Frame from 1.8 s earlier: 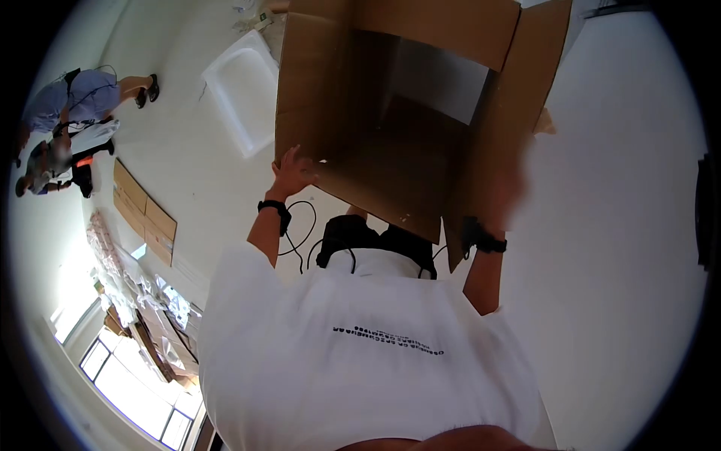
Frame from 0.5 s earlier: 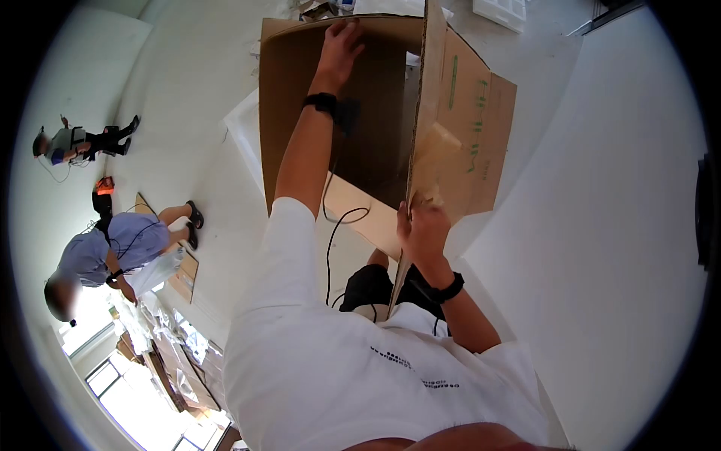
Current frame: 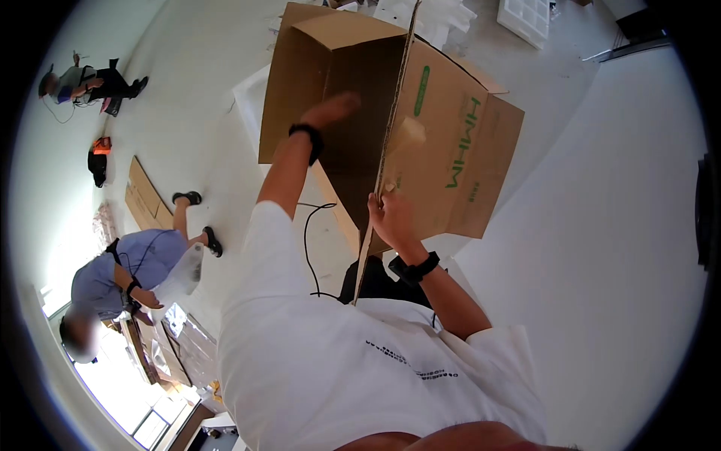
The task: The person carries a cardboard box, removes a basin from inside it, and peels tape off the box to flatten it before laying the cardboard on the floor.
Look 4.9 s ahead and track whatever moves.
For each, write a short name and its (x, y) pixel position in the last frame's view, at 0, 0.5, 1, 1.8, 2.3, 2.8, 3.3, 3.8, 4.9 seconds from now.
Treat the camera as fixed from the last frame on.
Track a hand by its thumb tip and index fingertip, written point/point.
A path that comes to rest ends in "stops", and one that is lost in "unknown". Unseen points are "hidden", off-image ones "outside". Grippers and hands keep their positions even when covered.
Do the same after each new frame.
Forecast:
brown cardboard box with green HMHM logo: (389, 135) (338, 91) (279, 87) (279, 99) (283, 94) (233, 104) (171, 121) (119, 118) (93, 166)
left hand: (355, 113)/(357, 102) (276, 177)/(273, 158) (259, 182)/(251, 159) (272, 187)/(273, 173) (290, 181)/(280, 166) (246, 191)/(245, 173) (201, 195)/(190, 179) (156, 172)/(144, 161) (108, 183)/(106, 181)
right hand: (372, 199)/(380, 204) (292, 118)/(303, 124) (254, 119)/(262, 125) (287, 134)/(294, 128) (294, 133)/(300, 131) (250, 144)/(258, 136) (181, 156)/(188, 150) (132, 143)/(136, 135) (95, 176)/(97, 173)

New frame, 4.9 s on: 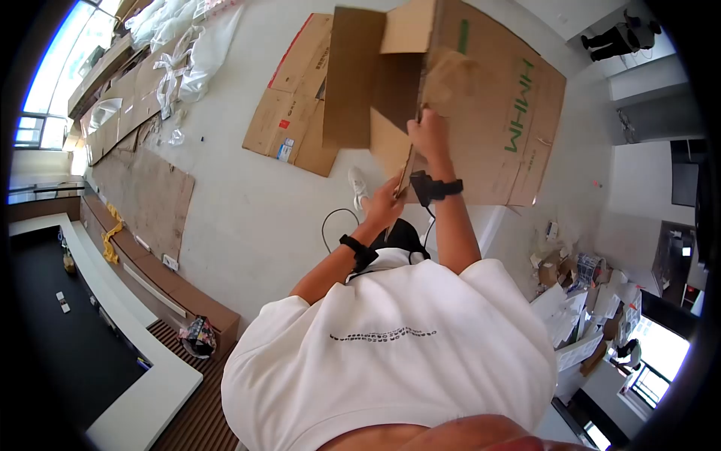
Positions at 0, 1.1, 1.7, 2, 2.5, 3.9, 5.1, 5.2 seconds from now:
brown cardboard box with green HMHM logo: (439, 101) (384, 99) (378, 96) (400, 98) (402, 114) (409, 97) (410, 91) (402, 100)
left hand: (404, 189)/(403, 168) (368, 177)/(372, 174) (340, 92)/(352, 107) (338, 93)/(343, 92) (332, 97)/(334, 112) (354, 110)/(348, 117) (373, 144)/(370, 146) (364, 150)/(359, 156)
right hand: (414, 120)/(420, 119) (366, 126)/(370, 119) (359, 193)/(364, 190) (355, 212)/(359, 211) (360, 162)/(362, 154) (512, 241)/(509, 237) (562, 144)/(557, 143) (538, 145)/(534, 145)

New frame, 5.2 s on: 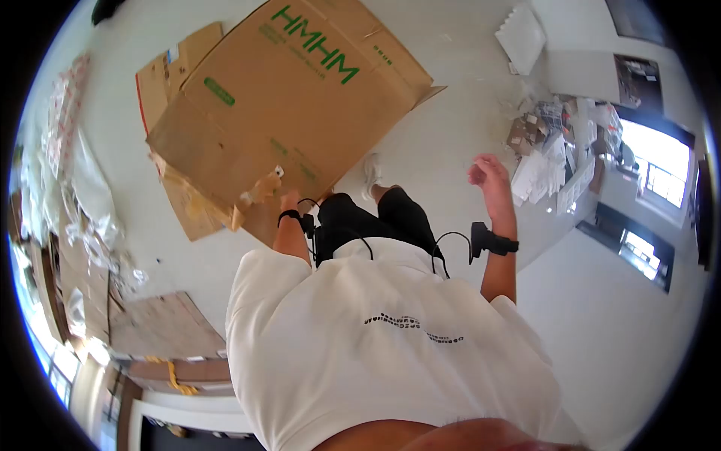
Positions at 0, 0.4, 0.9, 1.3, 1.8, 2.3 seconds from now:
brown cardboard box with green HMHM logo: (287, 113) (301, 119) (307, 147) (309, 158) (288, 167) (256, 203)
left hand: (292, 189)/(292, 194) (269, 207)/(268, 227) (278, 221)/(269, 238) (292, 257)/(296, 272) (277, 259)/(276, 259) (217, 314)/(219, 307)
right hand: (480, 161)/(474, 160) (372, 129)/(365, 113) (363, 156)/(354, 137) (384, 184)/(379, 169) (358, 210)/(357, 209) (330, 234)/(328, 229)

